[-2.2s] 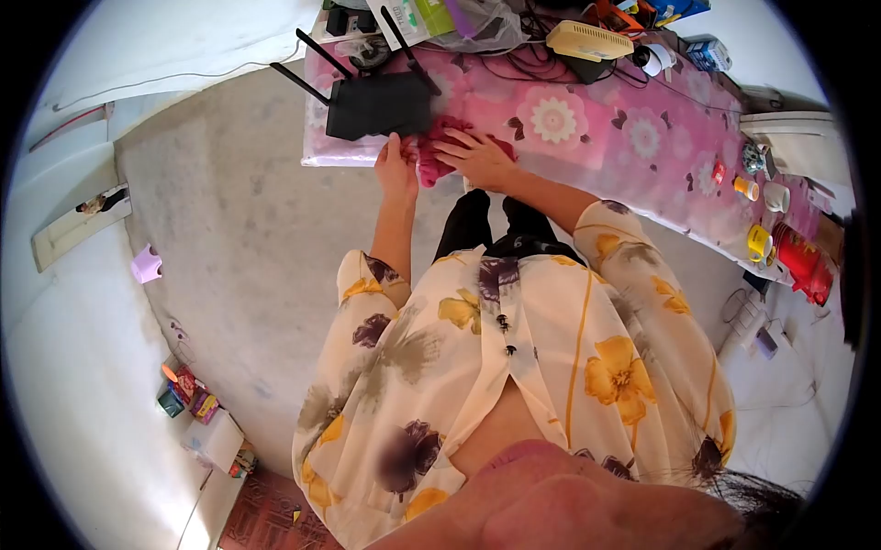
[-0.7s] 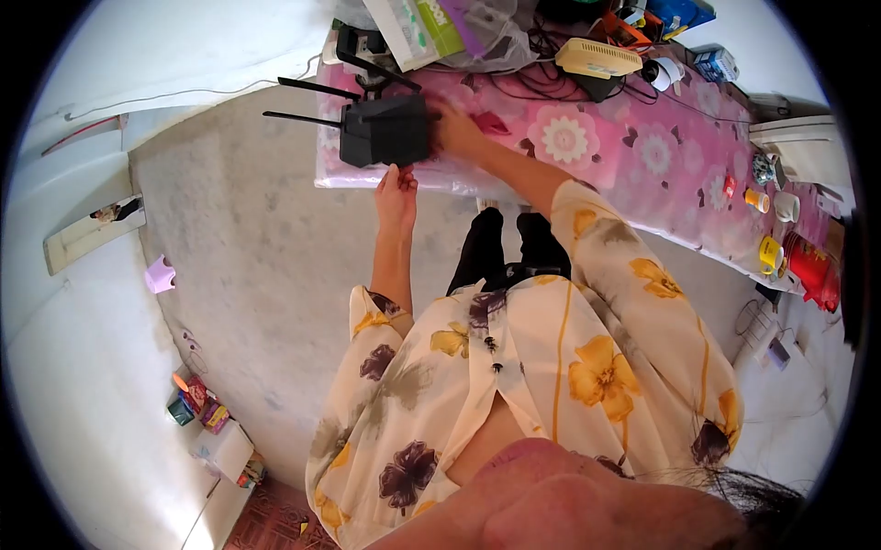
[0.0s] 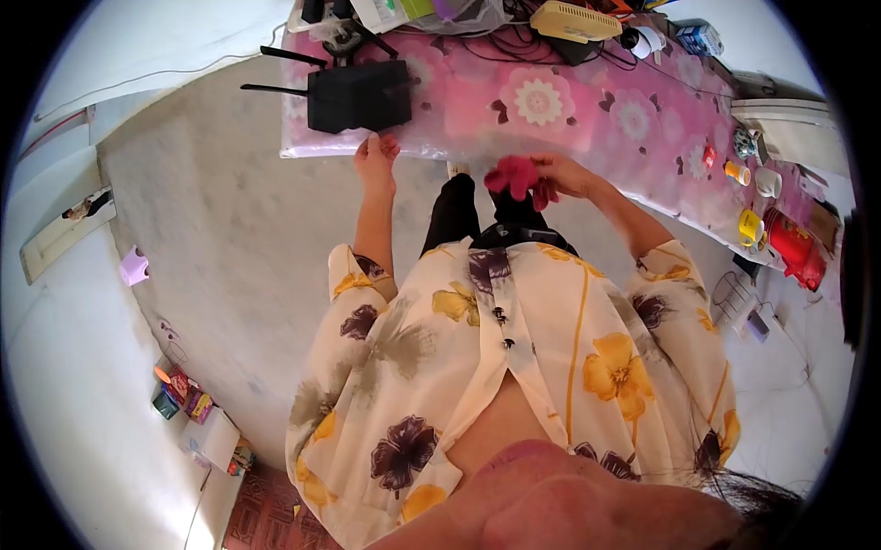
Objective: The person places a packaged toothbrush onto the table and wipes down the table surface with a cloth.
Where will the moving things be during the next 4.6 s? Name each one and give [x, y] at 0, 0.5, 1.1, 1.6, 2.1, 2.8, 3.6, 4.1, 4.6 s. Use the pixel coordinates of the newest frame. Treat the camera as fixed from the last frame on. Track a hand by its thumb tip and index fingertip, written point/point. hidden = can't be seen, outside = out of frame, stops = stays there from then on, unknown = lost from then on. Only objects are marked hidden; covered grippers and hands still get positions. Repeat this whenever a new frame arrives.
red cloth: [518, 179] [525, 162] [492, 180] [476, 191] [470, 208] [510, 108] [493, 112] [498, 82] [584, 175]
left hand: [374, 131]/[381, 131] [459, 166]/[458, 158] [473, 204]/[466, 196] [422, 228]/[413, 211] [409, 228]/[405, 222] [491, 98]/[480, 68] [480, 124]/[485, 102] [485, 98]/[490, 74] [561, 173]/[580, 169]
right hand: [529, 179]/[512, 173] [541, 149]/[520, 147] [502, 158]/[477, 165] [485, 185]/[477, 187] [477, 205]/[472, 197] [523, 102]/[522, 76] [519, 134]/[505, 112] [507, 106]/[510, 92] [582, 192]/[589, 177]

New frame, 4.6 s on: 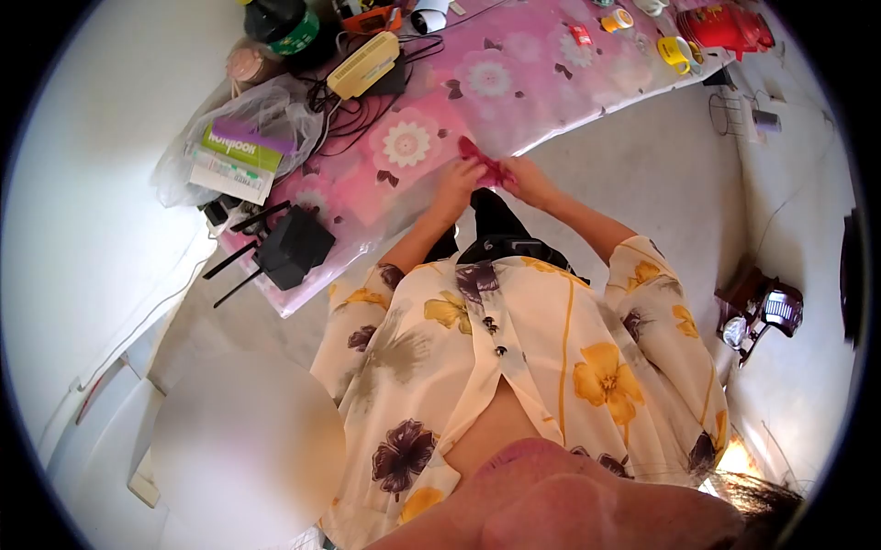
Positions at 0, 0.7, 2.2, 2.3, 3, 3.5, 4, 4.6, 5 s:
red cloth: [485, 165] [466, 139] [495, 141] [502, 133] [508, 121] [511, 110] stops
left hand: [466, 182]/[477, 164] [460, 157]/[456, 138] [479, 144]/[490, 130] [493, 130]/[502, 115] [501, 120]/[511, 107] [504, 108]/[514, 95] [499, 100]/[510, 87] stops
right hand: [496, 179]/[490, 163] [502, 150]/[496, 138] [572, 131]/[571, 132] [622, 204]/[620, 201] [562, 100]/[563, 97] [611, 122]/[611, 107] [636, 169]/[634, 157] [579, 33]/[589, 29] [568, 22]/[565, 21]

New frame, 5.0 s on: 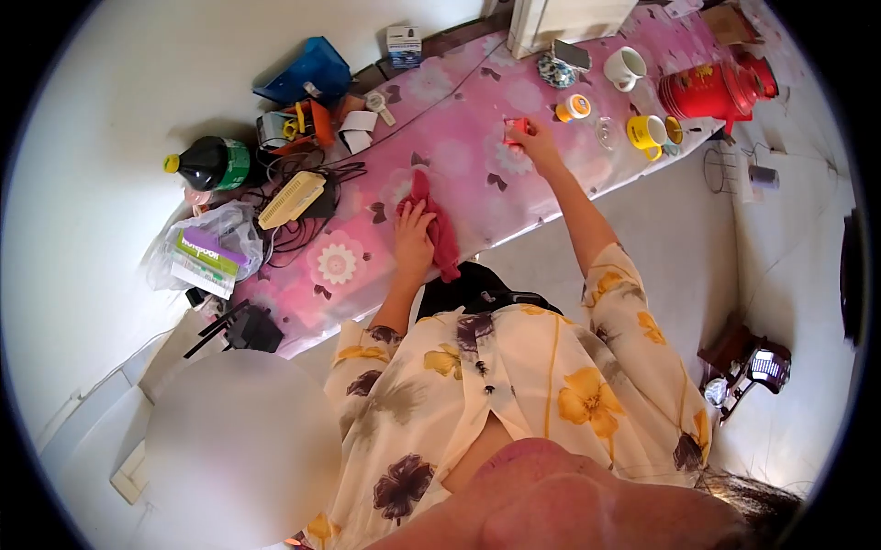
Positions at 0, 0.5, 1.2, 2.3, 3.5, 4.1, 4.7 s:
red cloth: [435, 224] [421, 213] [411, 212] stops
small red packet: [516, 131] [448, 150] [261, 264] [218, 277] [220, 237] [238, 229] [239, 230]
left hand: [421, 226]/[431, 211] [403, 206]/[403, 187] [264, 263]/[270, 259] [213, 281]/[218, 280] [211, 236]/[208, 237] [239, 224]/[231, 224] [219, 230]/[208, 224]
right hand: [505, 124]/[506, 120] [452, 143]/[443, 143] [403, 204]/[395, 204] [452, 212]/[446, 212] [459, 216]/[454, 217] [455, 213]/[450, 214] [429, 212]/[423, 210]

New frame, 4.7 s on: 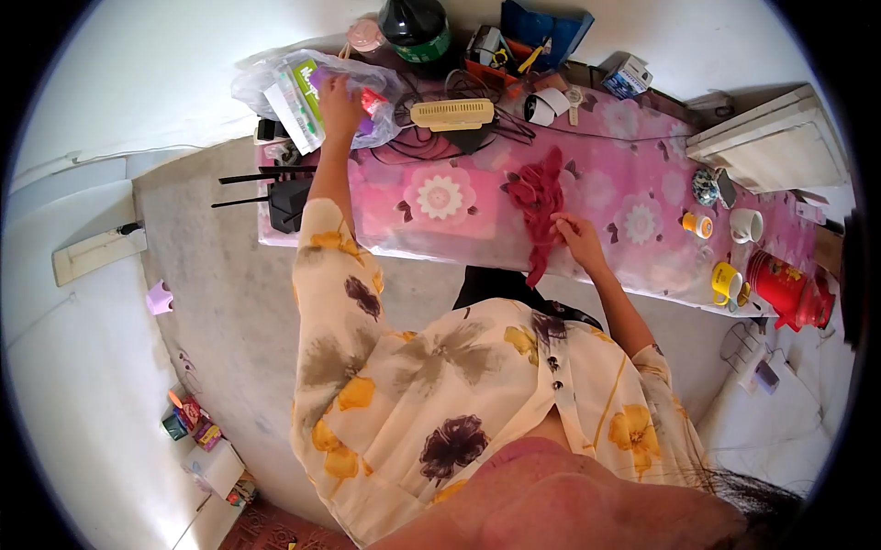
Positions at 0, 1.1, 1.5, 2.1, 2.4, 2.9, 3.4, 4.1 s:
red cloth: [538, 203] [522, 199] [533, 205] [565, 274] [588, 269] [592, 229] [656, 233] [620, 301]
left hand: [355, 86]/[348, 73] [512, 210]/[517, 187] [533, 180]/[536, 155] [561, 279]/[583, 253] [578, 261]/[605, 254] [580, 253]/[597, 233] [642, 246]/[662, 236] [627, 288]/[641, 284]
right hand: [557, 218]/[550, 212] [538, 236]/[528, 215] [547, 184]/[543, 162] [578, 281]/[582, 261] [601, 281]/[602, 261] [593, 250]/[598, 239] [654, 255]/[660, 243] [645, 299]/[643, 289]

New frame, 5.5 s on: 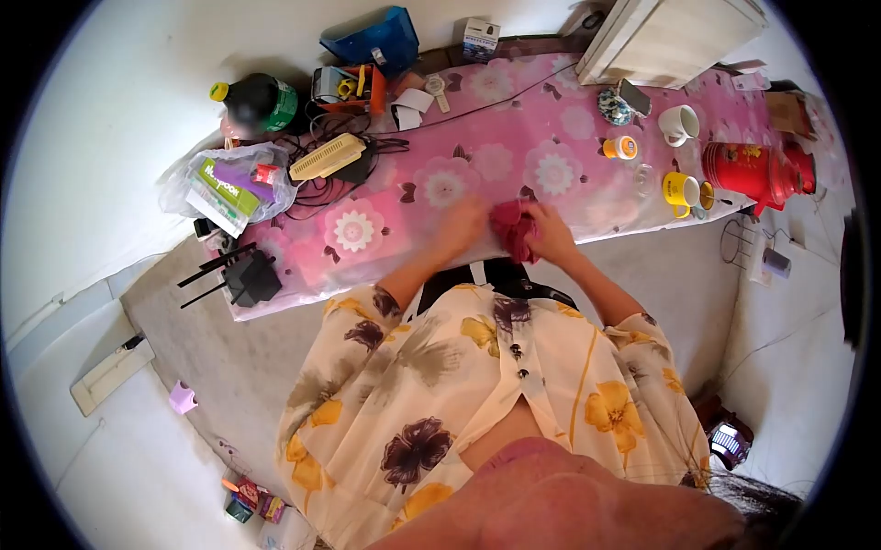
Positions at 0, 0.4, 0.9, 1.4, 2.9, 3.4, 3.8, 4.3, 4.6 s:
red cloth: [513, 228] [503, 229] [496, 199] [487, 193] [480, 176] stops
white wristwatch: [436, 89] [436, 89] [435, 87] [436, 85] hidden hidden [431, 90] [447, 91] [389, 60]
white and black band: [412, 107] [412, 107] [412, 107] [412, 107] hidden [392, 112] [410, 104] stops
left hand: [479, 217]/[488, 200] [447, 122]/[452, 107] [426, 128]/[427, 125] [430, 104]/[429, 105] [407, 118]/[397, 100] [417, 121]/[411, 100] [408, 119]/[404, 100] stops
right hand: [525, 236]/[523, 218] [502, 237]/[496, 210] [508, 202]/[506, 170] [499, 196]/[496, 165] [377, 72]/[380, 67] [380, 73]/[377, 65] [451, 89]/[450, 73] [456, 95]/[455, 75] [387, 70]/[391, 54]

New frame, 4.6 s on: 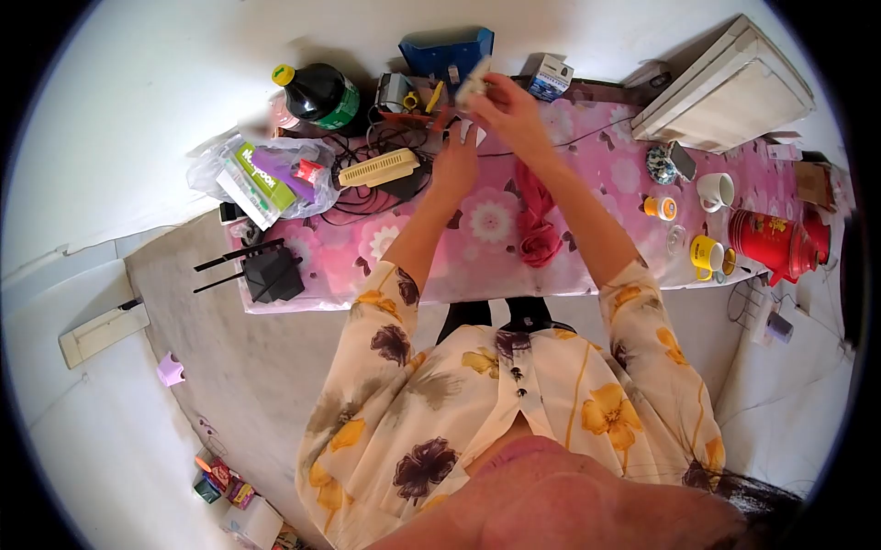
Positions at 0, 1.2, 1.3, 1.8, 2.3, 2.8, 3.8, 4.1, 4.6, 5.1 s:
white wristwatch: [472, 85] [419, 90] stops
white and black band: [468, 133] [468, 131] [468, 131] [473, 134] [480, 124] [434, 120] [274, 69] [293, 75] stops
left hand: [470, 150]/[470, 124] [478, 145]/[485, 123] [467, 146]/[479, 121] [476, 153]/[471, 125] [484, 130]/[464, 104] [426, 128]/[409, 90] [245, 69]/[252, 64] [262, 66]/[274, 73] [359, 189]/[355, 174] [499, 153]/[500, 136]
right hand: [471, 96]/[474, 78] [538, 235]/[539, 209] [540, 235]/[542, 208] [534, 175]/[535, 150] [500, 140]/[509, 98] [443, 136]/[439, 96] [269, 63]/[277, 52] [284, 53]/[299, 43] [512, 151]/[513, 137] [537, 235]/[538, 212]

